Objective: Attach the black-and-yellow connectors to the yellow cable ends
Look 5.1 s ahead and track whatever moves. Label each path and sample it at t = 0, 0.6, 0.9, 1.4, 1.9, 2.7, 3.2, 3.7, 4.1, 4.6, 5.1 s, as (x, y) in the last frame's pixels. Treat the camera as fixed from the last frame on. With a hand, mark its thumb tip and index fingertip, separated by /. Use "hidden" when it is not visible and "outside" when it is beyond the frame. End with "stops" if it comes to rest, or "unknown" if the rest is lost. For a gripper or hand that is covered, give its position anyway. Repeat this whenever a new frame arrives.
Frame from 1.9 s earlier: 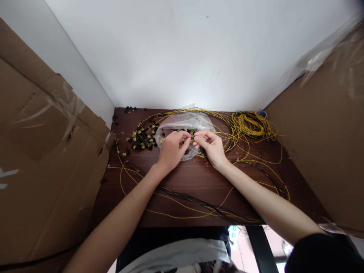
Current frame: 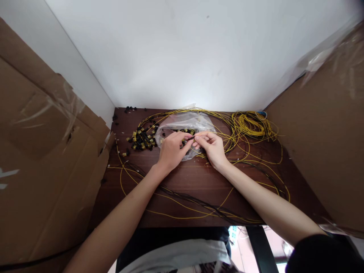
small black-and-yellow connector: (192, 137) (191, 137) (184, 133) (180, 129) (180, 128) (187, 134) (192, 136) stops
left hand: (192, 141)/(193, 138) (189, 139)/(190, 139) (183, 134)/(184, 133) (178, 129)/(183, 126) (182, 128)/(183, 127) (189, 135)/(187, 134) (192, 138)/(194, 135) (193, 140)/(192, 134) (193, 140)/(193, 137) stops
right hand: (195, 138)/(196, 136) (194, 138)/(197, 135) (190, 146)/(189, 146) (184, 156)/(178, 153) (185, 156)/(180, 157) (192, 154)/(188, 152) (194, 139)/(194, 137) (196, 138)/(196, 135) (195, 139)/(194, 136) stops

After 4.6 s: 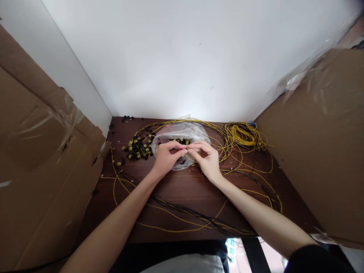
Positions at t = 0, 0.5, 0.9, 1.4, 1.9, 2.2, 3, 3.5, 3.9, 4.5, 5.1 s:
small black-and-yellow connector: (187, 149) (186, 149) (187, 145) (185, 144) (180, 139) (180, 139) (186, 146) (186, 147) (188, 148) stops
left hand: (188, 151)/(188, 149) (188, 152)/(188, 149) (187, 149)/(191, 139) (187, 147)/(185, 142) (183, 142)/(181, 139) (182, 142)/(182, 137) (187, 148)/(191, 144) (187, 148)/(190, 144) (189, 151)/(190, 147) stops
right hand: (190, 150)/(188, 148) (189, 151)/(188, 148) (188, 151)/(187, 149) (189, 153)/(187, 156) (187, 154)/(185, 157) (185, 159)/(177, 159) (189, 156)/(184, 158) (195, 151)/(189, 150) stops

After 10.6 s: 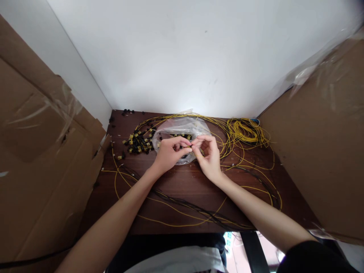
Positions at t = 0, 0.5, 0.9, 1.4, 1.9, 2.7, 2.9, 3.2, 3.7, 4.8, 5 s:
small black-and-yellow connector: (191, 146) (190, 145) (191, 145) (191, 145) (191, 144) (191, 144) (191, 145) (191, 144) (163, 122) (138, 119) (143, 125)
single thin yellow cable: (224, 156) (224, 156) (224, 156) (224, 156) (225, 156) (224, 156) (225, 156) (225, 157) (215, 142) (231, 119) (226, 122)
left hand: (191, 149)/(191, 146) (191, 148)/(189, 147) (192, 148)/(189, 143) (193, 149)/(189, 143) (193, 149)/(192, 143) (193, 149)/(191, 144) (193, 150)/(191, 145) (193, 149)/(193, 141) (165, 123)/(163, 120) (137, 117)/(132, 119) (144, 124)/(137, 127)
right hand: (193, 147)/(197, 139) (193, 147)/(191, 142) (194, 145)/(191, 144) (194, 145)/(191, 145) (194, 146)/(192, 146) (194, 146)/(192, 144) (194, 145)/(193, 143) (194, 145)/(193, 143) (203, 140)/(202, 143) (241, 108)/(234, 112) (229, 113)/(227, 108)

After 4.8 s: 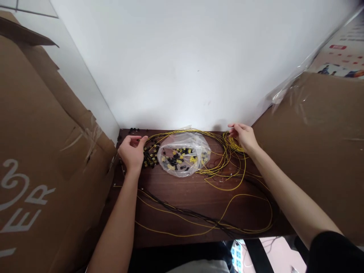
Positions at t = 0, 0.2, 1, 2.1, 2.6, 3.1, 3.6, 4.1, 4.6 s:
bundle of yellow and black cables with connectors: (182, 131) (182, 131) (182, 131) (176, 127) (174, 119) (177, 120) (167, 124) (175, 121) (177, 122)
left hand: (146, 136)/(141, 138) (151, 141)/(145, 144) (153, 144)/(147, 150) (157, 144)/(147, 134) (157, 140)/(156, 145) (157, 139)/(155, 149) (155, 137)/(152, 148) (160, 140)/(160, 148) (161, 140)/(163, 147)
right hand: (233, 124)/(227, 127) (224, 129)/(221, 124) (164, 137)/(162, 136) (160, 131)/(162, 133) (159, 121)/(159, 124) (169, 120)/(168, 123) (165, 125)/(165, 133) (148, 121)/(139, 134) (157, 117)/(149, 124)

